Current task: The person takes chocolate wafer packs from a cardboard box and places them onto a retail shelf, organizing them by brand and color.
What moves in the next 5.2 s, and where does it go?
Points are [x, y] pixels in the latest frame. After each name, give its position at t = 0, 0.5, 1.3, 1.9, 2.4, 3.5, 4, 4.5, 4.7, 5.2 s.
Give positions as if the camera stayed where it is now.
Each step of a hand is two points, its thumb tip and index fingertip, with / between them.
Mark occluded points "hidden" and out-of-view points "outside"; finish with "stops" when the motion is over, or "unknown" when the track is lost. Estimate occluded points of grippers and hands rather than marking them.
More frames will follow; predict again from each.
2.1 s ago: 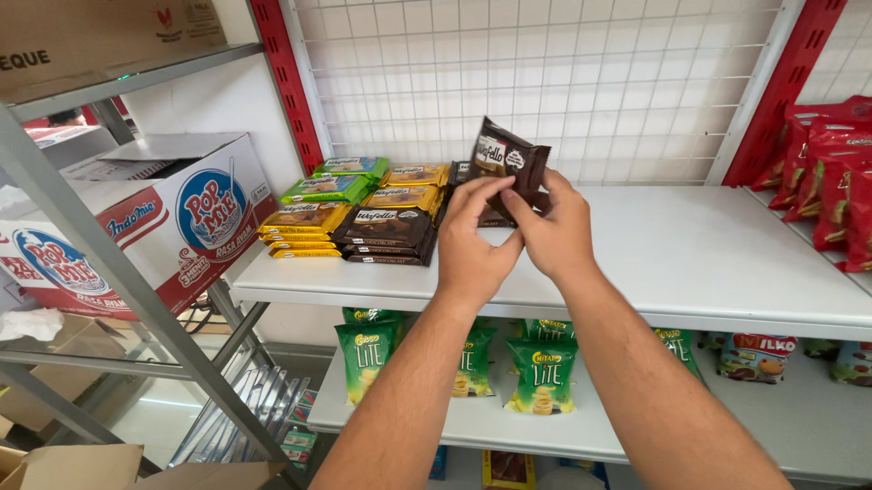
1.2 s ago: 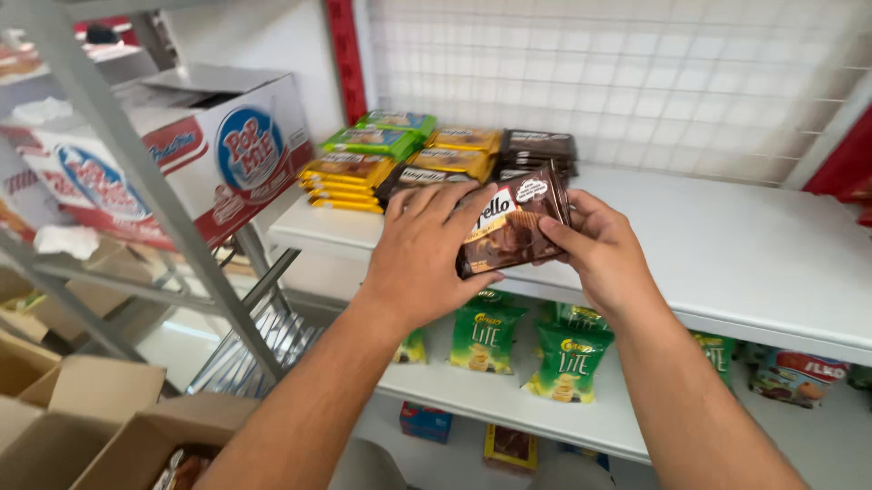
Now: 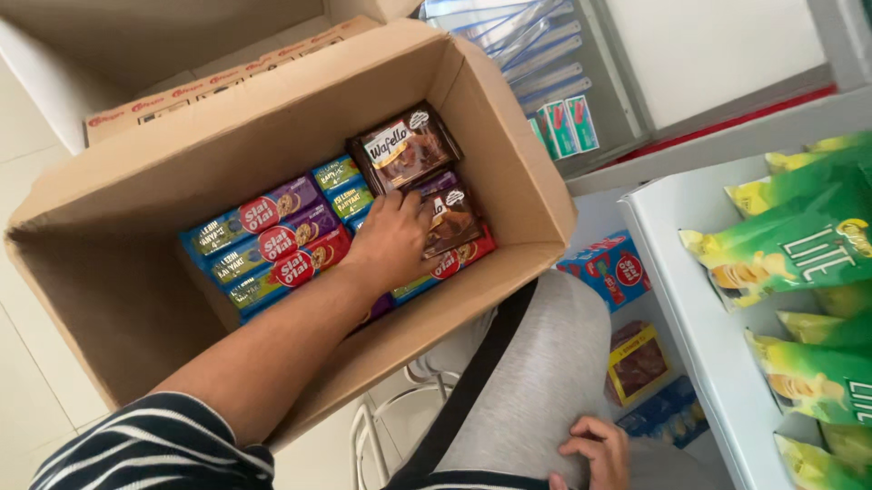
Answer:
left hand: [444, 262]/[430, 201] [437, 233]/[430, 227] [868, 176]/[807, 190] outside outside unknown
right hand: [551, 468]/[566, 448] [594, 472]/[572, 458] outside outside outside unknown

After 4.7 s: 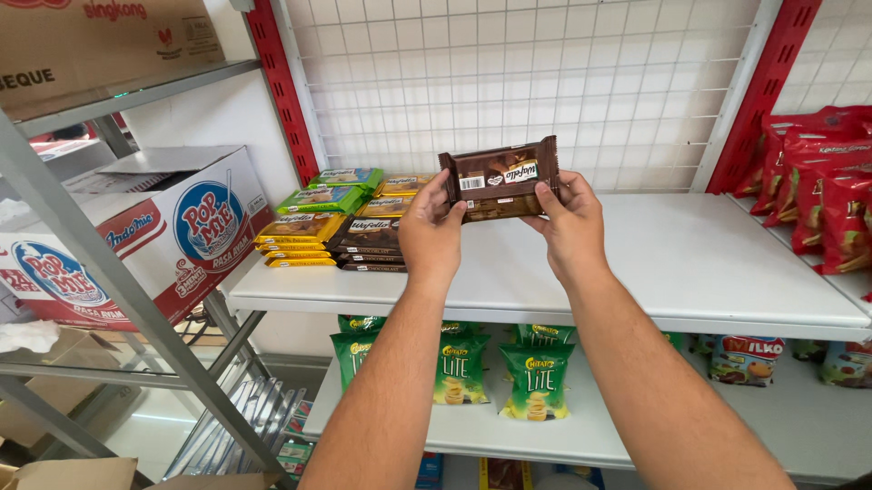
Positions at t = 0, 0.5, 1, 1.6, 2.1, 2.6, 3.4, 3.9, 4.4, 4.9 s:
dark brown Wafello wafer pack: [499, 181] [496, 180] [494, 171] [491, 189] [305, 370] outside outside outside outside outside
left hand: [461, 206]/[444, 173] [467, 205]/[447, 179] [520, 223]/[497, 177] [457, 210]/[429, 173] [313, 421]/[267, 362] outside outside outside outside [391, 245]/[387, 231]
right hand: [541, 184]/[542, 175] [533, 183]/[537, 173] [502, 194]/[508, 169] [521, 190]/[522, 172] [377, 360]/[380, 327] outside outside outside outside [492, 199]/[493, 197]

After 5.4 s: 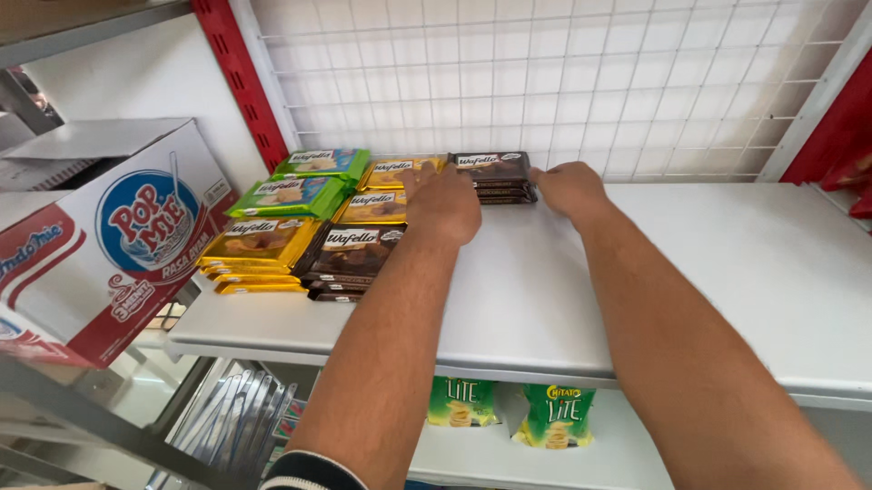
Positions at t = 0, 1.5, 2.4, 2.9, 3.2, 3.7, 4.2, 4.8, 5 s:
dark brown Wafello wafer pack: [490, 165] [472, 158] [501, 170] [495, 175] [499, 166] [499, 165] [375, 330] outside outside
left hand: [464, 195]/[465, 189] [438, 193]/[421, 172] [467, 206]/[438, 178] [496, 218]/[465, 193] [542, 257]/[511, 195] [450, 215]/[425, 171] [348, 440]/[304, 358] outside outside
right hand: [532, 173]/[546, 181] [521, 210]/[571, 171] [528, 198]/[532, 177] [488, 210]/[517, 171] [504, 210]/[513, 181] [550, 186]/[543, 168] [393, 346]/[382, 319] outside outside

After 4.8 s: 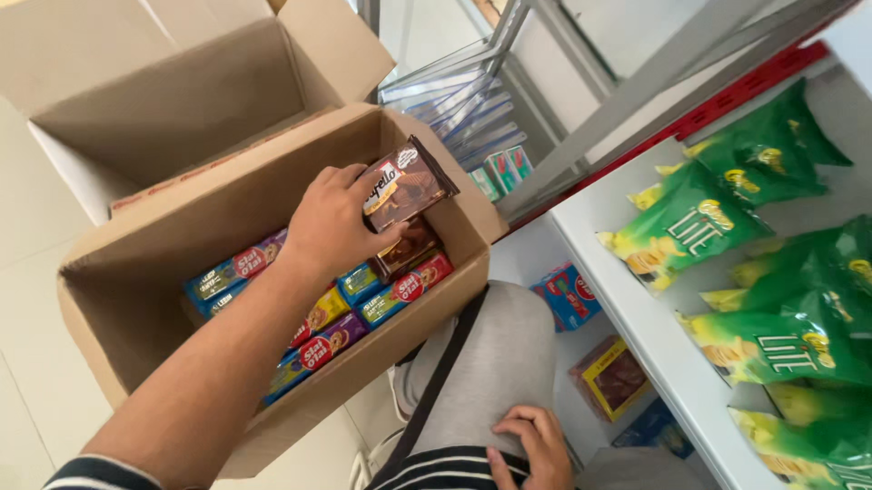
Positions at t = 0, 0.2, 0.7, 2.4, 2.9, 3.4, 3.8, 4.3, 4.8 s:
dark brown Wafello wafer pack: [405, 185] [403, 209] [416, 240] hidden hidden hidden hidden hidden hidden
left hand: [403, 227]/[377, 170] [400, 245]/[377, 197] [419, 274]/[395, 237] unknown
right hand: [491, 438]/[495, 428] [502, 446]/[507, 435] [511, 452]/[515, 444] outside outside outside unknown

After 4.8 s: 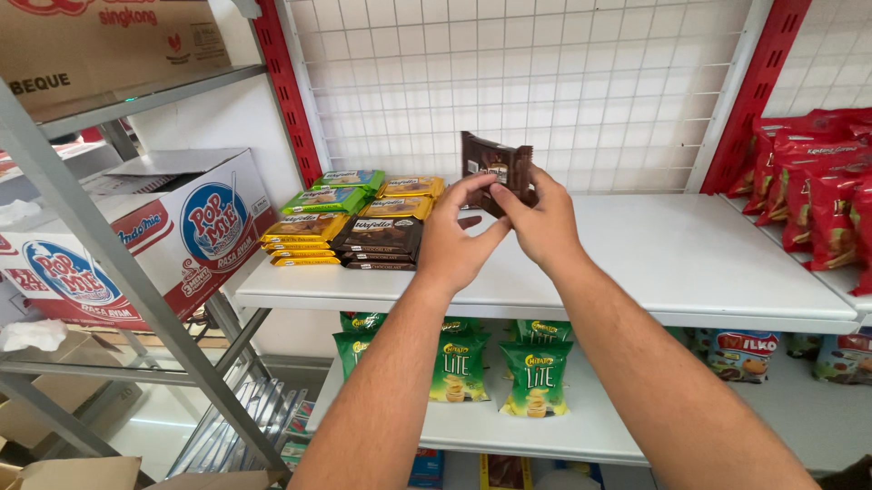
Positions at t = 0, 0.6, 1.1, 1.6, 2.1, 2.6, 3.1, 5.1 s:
dark brown Wafello wafer pack: [496, 171] [496, 179] [489, 169] [492, 177] [435, 237] [169, 453] outside hidden
left hand: [511, 222]/[495, 178] [464, 194]/[451, 181] [500, 201]/[483, 177] [454, 195]/[431, 161] [433, 285]/[414, 213] [187, 486]/[136, 453] outside unknown
right hand: [496, 187]/[503, 173] [509, 181]/[516, 156] [476, 189]/[498, 156] [535, 178]/[534, 164] [474, 227]/[470, 213] outside outside [490, 214]/[500, 185]

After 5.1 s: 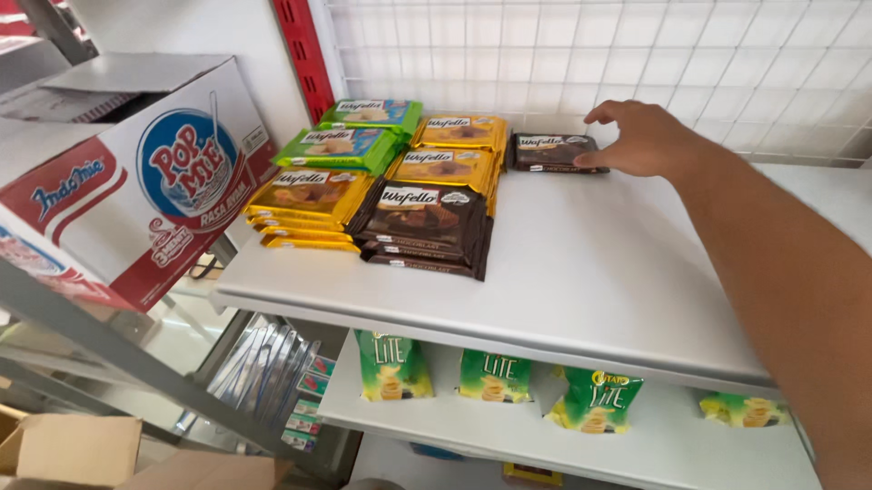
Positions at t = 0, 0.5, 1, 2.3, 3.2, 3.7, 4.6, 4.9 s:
dark brown Wafello wafer pack: [553, 151] [559, 153] [596, 150] [618, 115] [613, 135] [612, 126] [567, 195] [341, 350]
right hand: [575, 167]/[591, 122] [570, 184]/[593, 139] [618, 201]/[631, 116] [574, 186]/[625, 120] [643, 153]/[663, 121] [588, 190]/[620, 122] [599, 200]/[601, 172] [425, 376]/[425, 316]

